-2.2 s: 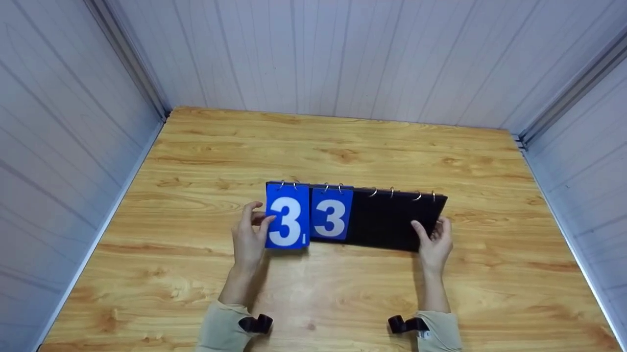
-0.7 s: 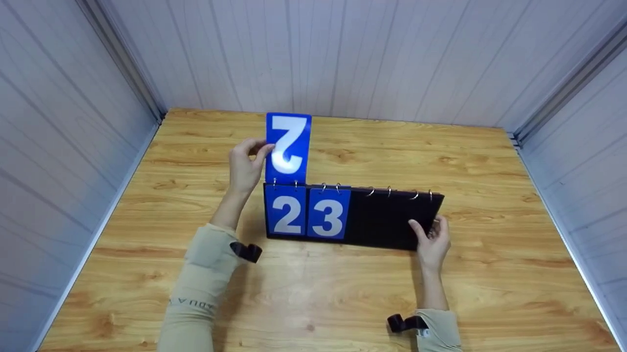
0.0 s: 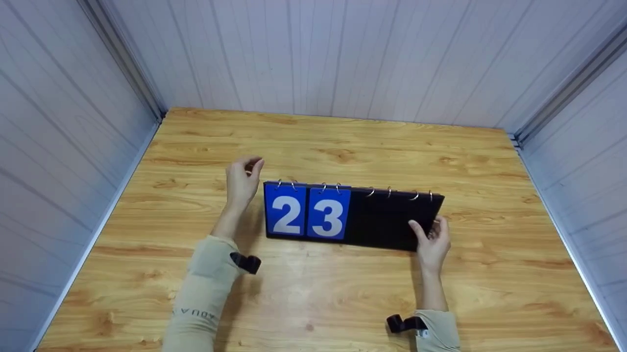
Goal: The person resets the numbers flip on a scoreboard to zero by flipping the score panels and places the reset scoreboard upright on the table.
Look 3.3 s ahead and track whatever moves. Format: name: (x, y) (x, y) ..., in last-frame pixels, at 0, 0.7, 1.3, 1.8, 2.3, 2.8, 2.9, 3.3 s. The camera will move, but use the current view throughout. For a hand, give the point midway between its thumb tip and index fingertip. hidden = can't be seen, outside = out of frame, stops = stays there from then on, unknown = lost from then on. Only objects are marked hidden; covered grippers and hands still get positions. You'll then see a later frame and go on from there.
blue number card (2/1): (286, 210) (286, 210) (287, 210) (286, 217) (286, 221) (283, 194) (283, 186) (285, 153)
left hand: (260, 158) (261, 202) (275, 213) (267, 215) (265, 217) (259, 195) (259, 184) (265, 145)

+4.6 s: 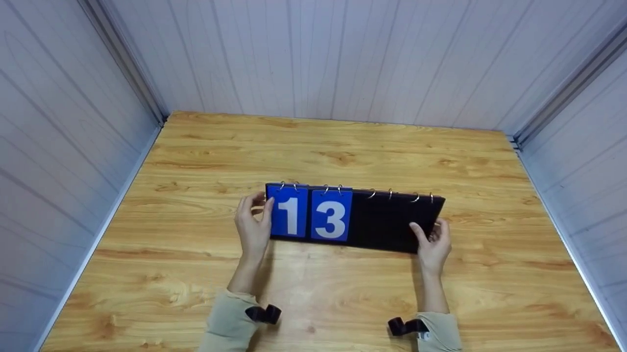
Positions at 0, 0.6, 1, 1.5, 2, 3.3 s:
blue number card (1/0): (288, 212) (291, 213) (288, 220) (286, 216) (287, 178) (291, 165)
left hand: (266, 194) (277, 213) (272, 213) (261, 212) (266, 175) (275, 162)

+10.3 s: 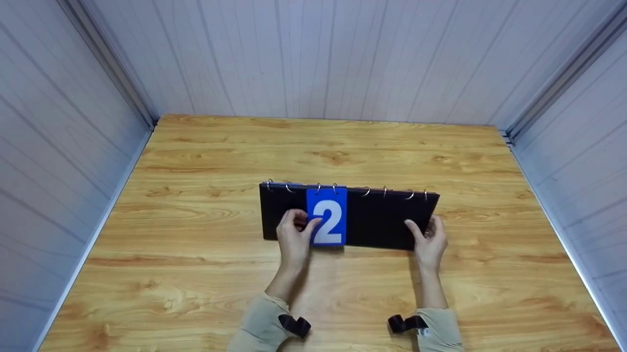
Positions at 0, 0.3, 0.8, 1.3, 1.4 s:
blue number card (2/1): (326, 218) (327, 221) (328, 225) (333, 199) (333, 193)
left hand: (311, 216) (311, 216) (310, 214) (307, 198) (308, 193)

